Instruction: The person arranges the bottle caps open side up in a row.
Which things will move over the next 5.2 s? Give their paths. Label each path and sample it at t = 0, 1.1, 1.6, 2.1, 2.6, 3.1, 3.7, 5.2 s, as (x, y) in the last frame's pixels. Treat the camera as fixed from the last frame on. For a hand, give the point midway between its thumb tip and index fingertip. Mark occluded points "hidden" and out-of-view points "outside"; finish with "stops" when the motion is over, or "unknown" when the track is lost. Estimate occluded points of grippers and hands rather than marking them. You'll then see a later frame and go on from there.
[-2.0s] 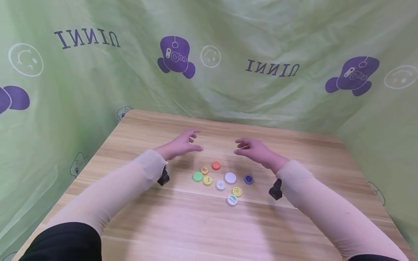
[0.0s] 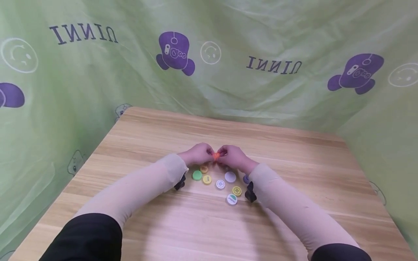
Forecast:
red bottle cap: (216, 157) (206, 136) (200, 143) stops
small orange-yellow bottle cap: (204, 169) (204, 169) (204, 169) (204, 169) (204, 169) (204, 169) (206, 168) (206, 140)
left hand: (214, 160) (203, 135) (199, 140) (196, 140) (192, 140) (198, 162) (205, 165) (203, 136)
right hand: (217, 158) (209, 137) (203, 144) (201, 146) (204, 148) (209, 167) (210, 170) (209, 140)

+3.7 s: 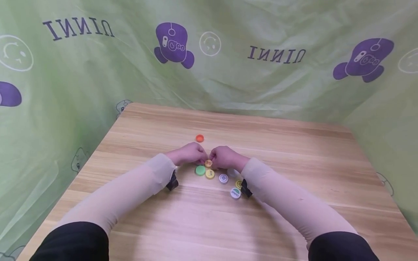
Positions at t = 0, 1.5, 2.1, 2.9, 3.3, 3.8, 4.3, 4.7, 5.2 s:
small orange-yellow bottle cap: (208, 163) (207, 134) (208, 138) stops
green bottle cap: (201, 170) (201, 170) (201, 170) (201, 170) (201, 170) (201, 170) (201, 170) (200, 169) (201, 162)
left hand: (207, 160) (205, 131) (208, 133) (202, 145) (201, 142) (198, 146) (195, 167) (197, 170) (198, 161)
right hand: (212, 166) (211, 135) (211, 139) (211, 140) (211, 140) (207, 142) (203, 167) (203, 171) (204, 165)

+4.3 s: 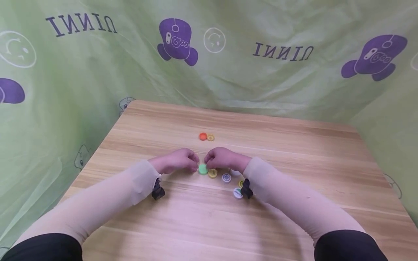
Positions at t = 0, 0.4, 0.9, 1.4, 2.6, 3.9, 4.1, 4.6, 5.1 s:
green bottle cap: (203, 169) (203, 168) (204, 161) (203, 156) (213, 135) (222, 139) stops
left hand: (198, 166) (200, 169) (201, 160) (200, 154) (211, 131) (219, 131) (216, 129) (213, 128) (223, 149)
right hand: (206, 166) (206, 170) (207, 164) (205, 158) (217, 134) (226, 138) (226, 138) (223, 138) (231, 150)

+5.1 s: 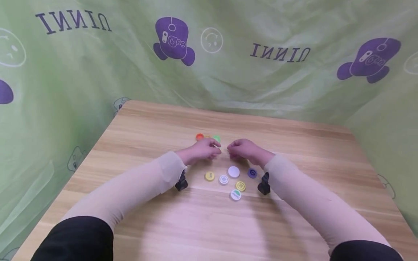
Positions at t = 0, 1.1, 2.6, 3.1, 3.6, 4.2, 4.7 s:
large plain white bottle cap: (234, 172) (233, 168) (228, 144) (228, 137) (229, 135) (228, 139) (227, 140)
left hand: (221, 150) (230, 167) (226, 142) (225, 131) (228, 127) (228, 131) (223, 128)
right hand: (228, 151) (237, 171) (230, 145) (232, 135) (233, 134) (231, 135) (231, 136)

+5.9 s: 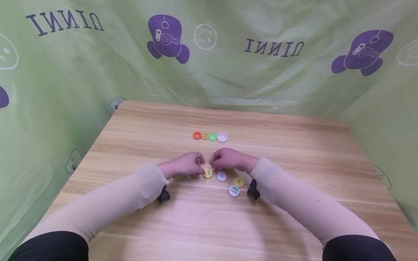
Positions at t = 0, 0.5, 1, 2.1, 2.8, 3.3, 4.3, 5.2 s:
yellow bottle cap with dark mark: (208, 173) (210, 166) (211, 164) (218, 136) (228, 129) (233, 132) (234, 138) (232, 139)
left hand: (205, 170) (207, 169) (209, 166) (216, 135) (225, 125) (230, 127) (230, 127) (225, 147)
right hand: (212, 167) (215, 168) (214, 168) (221, 137) (233, 128) (237, 131) (237, 137) (231, 148)

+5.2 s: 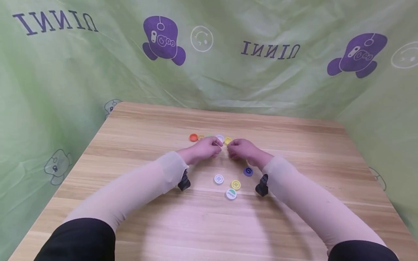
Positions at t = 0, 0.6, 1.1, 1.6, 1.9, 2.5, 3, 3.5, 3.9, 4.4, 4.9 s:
small white bottle cap with printed emblem: (219, 179) (219, 179) (219, 179) (218, 176) (217, 176) (218, 166) (217, 156) (219, 151) (220, 149) (220, 145) (223, 143)
left hand: (222, 149) (217, 171) (214, 180) (216, 180) (215, 179) (216, 165) (215, 155) (216, 149) (217, 147) (217, 142) (220, 139)
right hand: (228, 150) (223, 175) (224, 179) (223, 179) (221, 180) (219, 167) (220, 157) (221, 153) (222, 152) (223, 146) (227, 143)

